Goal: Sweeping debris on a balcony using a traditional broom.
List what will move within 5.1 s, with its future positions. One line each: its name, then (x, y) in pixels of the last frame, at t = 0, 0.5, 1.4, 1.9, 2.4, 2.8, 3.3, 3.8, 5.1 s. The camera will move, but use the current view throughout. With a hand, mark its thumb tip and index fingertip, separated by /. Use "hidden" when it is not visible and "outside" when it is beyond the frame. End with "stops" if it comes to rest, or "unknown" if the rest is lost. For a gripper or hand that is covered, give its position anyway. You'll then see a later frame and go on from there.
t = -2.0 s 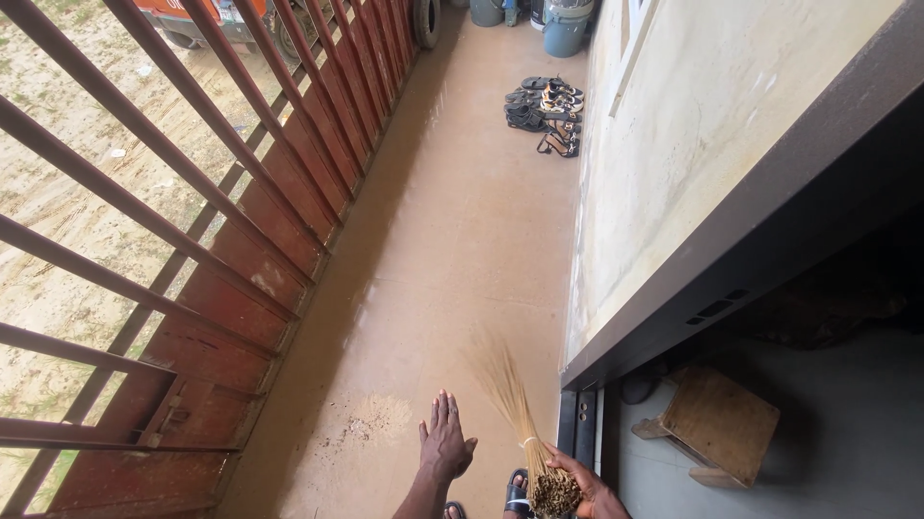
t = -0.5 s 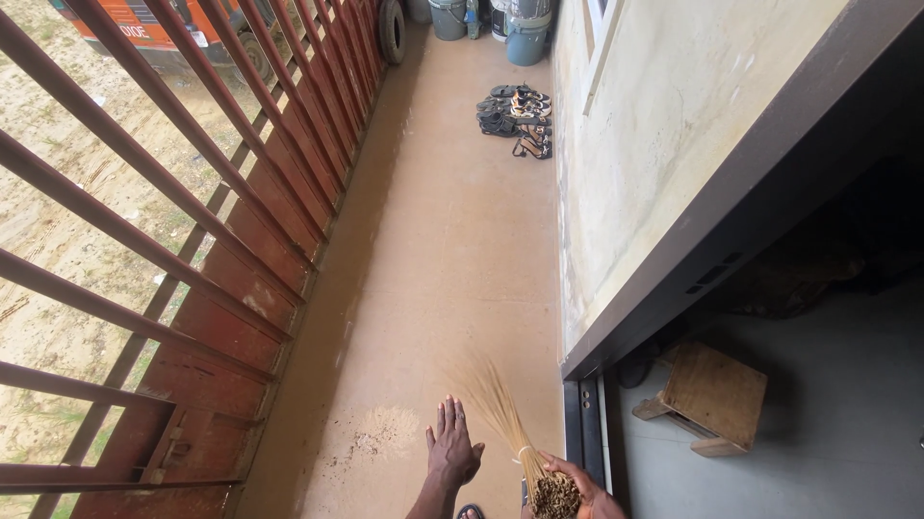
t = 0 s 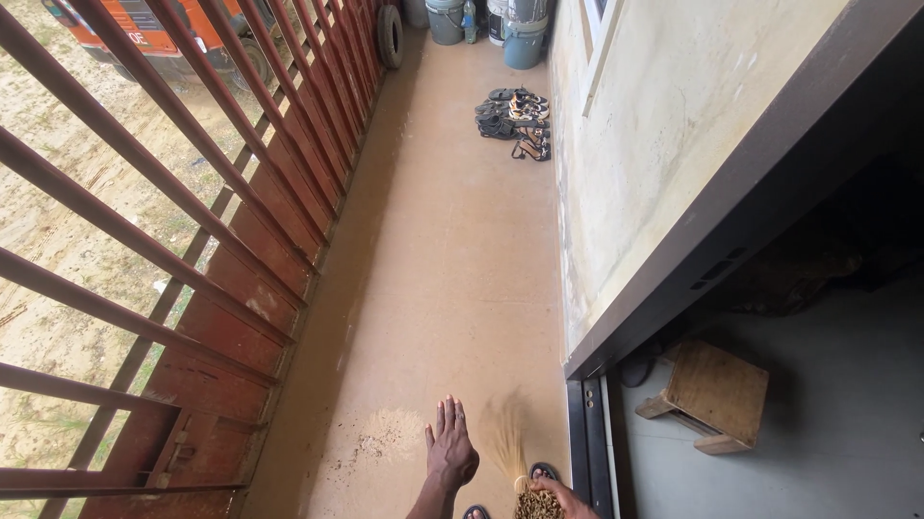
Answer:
traditional straw hand broom: (518, 471) (547, 430) (545, 454) (527, 424) (513, 459) (549, 422) (515, 438) (524, 445) (548, 409)
left hand: (457, 451)/(453, 400) (469, 446)/(454, 398) (474, 443)/(456, 397) (475, 451)/(452, 407) (480, 445)/(455, 403) (479, 441)/(454, 398) (478, 438)/(451, 396) (475, 432)/(447, 395) (472, 424)/(442, 387)
right hand: outside/(536, 474) (560, 449)/(547, 439) (554, 512)/(553, 455) (544, 453)/(543, 438) (539, 499)/(531, 463) (557, 441)/(556, 434) (553, 457)/(532, 445) (547, 492)/(537, 450) (555, 419)/(547, 424)

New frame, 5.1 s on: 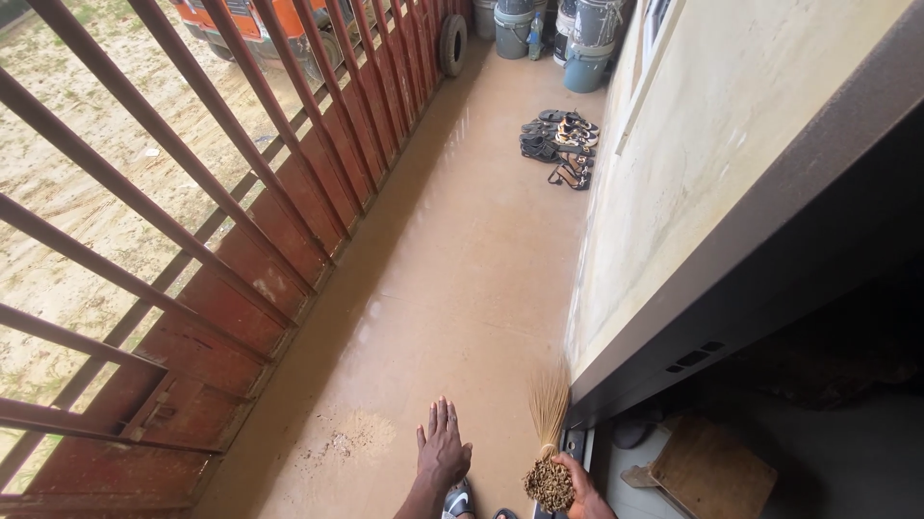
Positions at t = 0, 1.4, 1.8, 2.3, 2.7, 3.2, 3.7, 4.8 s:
traditional straw hand broom: (549, 445) (560, 432) (514, 459) (564, 433) (510, 452) (560, 434) (531, 416) (559, 412)
right hand: (554, 458)/(545, 461) (576, 451)/(563, 442) (543, 518)/(539, 461) (572, 445)/(562, 446) (553, 513)/(545, 461) (564, 440)/(552, 447) (565, 440)/(551, 415) (560, 418)/(552, 427)

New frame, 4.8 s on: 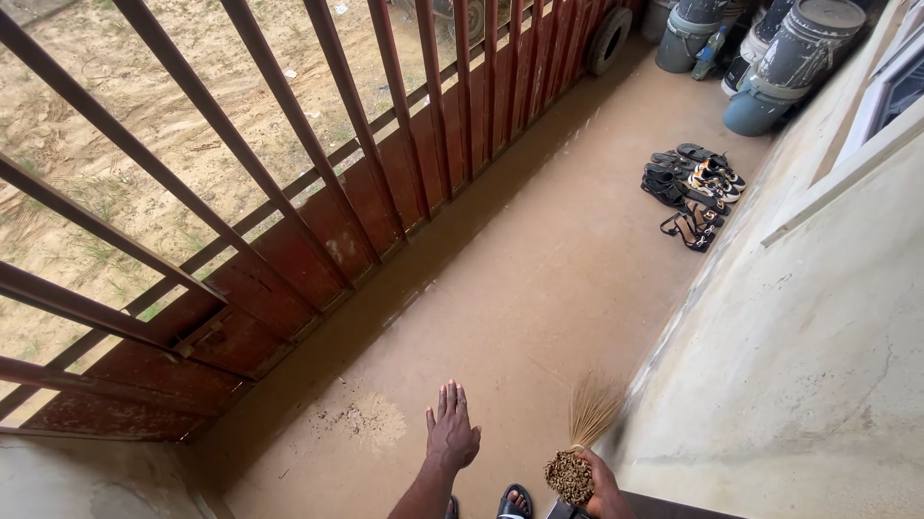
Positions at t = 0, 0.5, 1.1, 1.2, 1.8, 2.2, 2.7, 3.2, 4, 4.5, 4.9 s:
traditional straw hand broom: (579, 444) (528, 434) (519, 459) (518, 445) (544, 456) (559, 422) (524, 457) (603, 431) (598, 434) (532, 438) (573, 436)
left hand: (478, 429)/(456, 385) (483, 427)/(461, 384) (483, 425)/(461, 384) (483, 424)/(460, 381) (486, 425)/(466, 380) (488, 420)/(469, 376) stops
right hand: (578, 450)/(567, 455) (552, 460)/(542, 455) (537, 464)/(528, 473) (535, 465)/(521, 474) (546, 468)/(541, 458) (574, 444)/(566, 441) (580, 453)/(579, 432) (609, 438)/(592, 438) (599, 445)/(591, 447) (569, 479)/(562, 455) (579, 461)/(584, 457)

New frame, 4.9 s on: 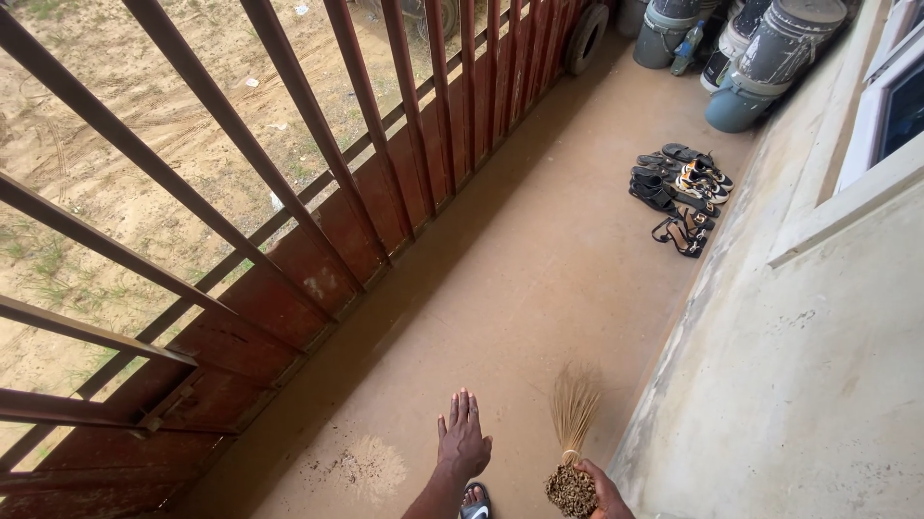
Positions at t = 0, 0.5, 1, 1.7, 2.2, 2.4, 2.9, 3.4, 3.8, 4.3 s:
traditional straw hand broom: (572, 448) (546, 427) (527, 458) (572, 431) (569, 411) (591, 418) (528, 416) (539, 439) (537, 399) (524, 437)
left hand: (487, 439)/(467, 394) (490, 437)/(469, 393) (491, 433)/(469, 390) (489, 422)/(464, 381) (494, 416)/(468, 377) (495, 417)/(469, 377) (491, 416)/(463, 378) (489, 421)/(458, 384) stops
right hand: (579, 475)/(583, 469) (574, 449)/(563, 444) (554, 469)/(543, 473) (583, 432)/(573, 441) (583, 431)/(573, 430) (589, 425)/(579, 429) (557, 434)/(544, 425) (555, 444)/(545, 454) (562, 416)/(552, 405) (544, 440)/(534, 455)

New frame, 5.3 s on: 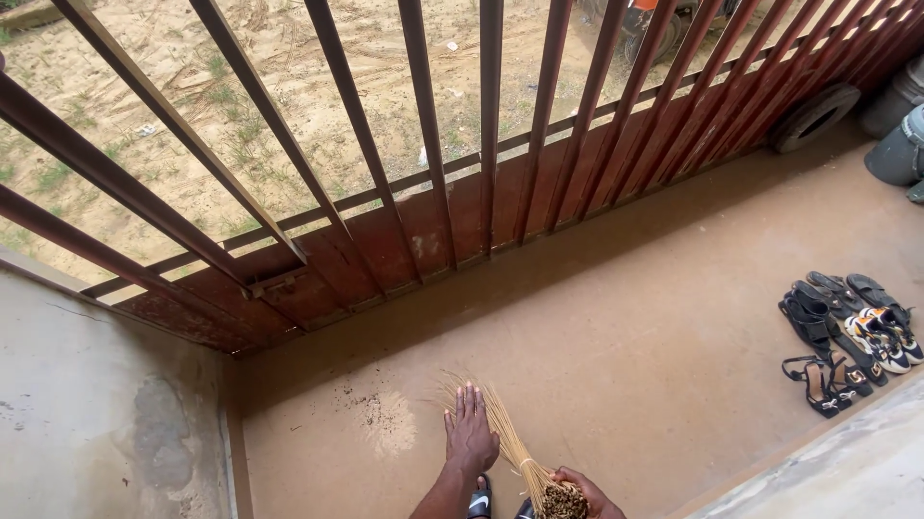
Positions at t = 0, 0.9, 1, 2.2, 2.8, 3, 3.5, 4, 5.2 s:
traditional straw hand broom: (523, 460) (528, 449) (550, 423) (570, 435) (568, 399) (592, 413) (554, 418) (579, 418) (553, 403)
left hand: (496, 431)/(474, 387) (490, 430)/(471, 384) (491, 428)/(471, 383) (486, 421)/(466, 379) (497, 417)/(472, 377) (500, 416)/(473, 377) (508, 415)/(480, 377) (521, 414)/(486, 381) (522, 423)/(483, 393)
right hand: (557, 479)/(539, 469) (558, 488)/(540, 484) (573, 454)/(555, 454) (574, 444)/(558, 446) (596, 428)/(581, 420) (600, 427)/(588, 430) (590, 430)/(569, 431) (592, 420)/(582, 432) (583, 410)/(564, 409)

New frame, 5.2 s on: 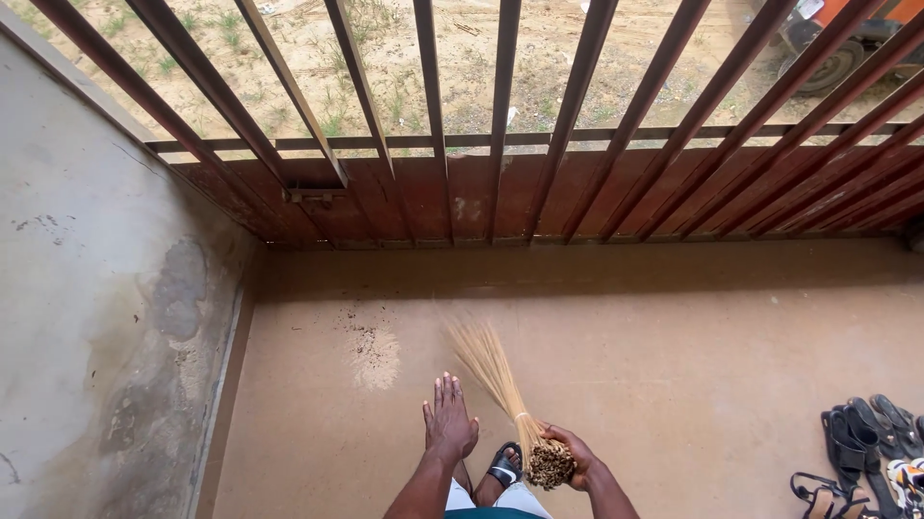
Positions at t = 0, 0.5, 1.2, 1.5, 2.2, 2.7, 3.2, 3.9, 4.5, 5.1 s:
traditional straw hand broom: (518, 412) (516, 423) (534, 402) (475, 414) (481, 413) (531, 381) (484, 390) (496, 394) (539, 362) (536, 332)
left hand: (476, 421)/(452, 377) (455, 419)/(430, 377) (432, 417)/(407, 375) (427, 417)/(401, 376) (427, 412)/(402, 372) (432, 406)/(407, 366) (440, 392)/(413, 355) (462, 372)/(434, 339) (467, 366)/(435, 336) (466, 363)/(432, 334)
right hand: (543, 432)/(528, 422) (525, 427)/(510, 435) (539, 414)/(526, 417) (499, 423)/(484, 429) (494, 418)/(477, 427) (548, 408)/(535, 401) (512, 403)/(495, 405) (505, 403)/(494, 417) (549, 365)/(535, 372) (554, 348)/(539, 352)

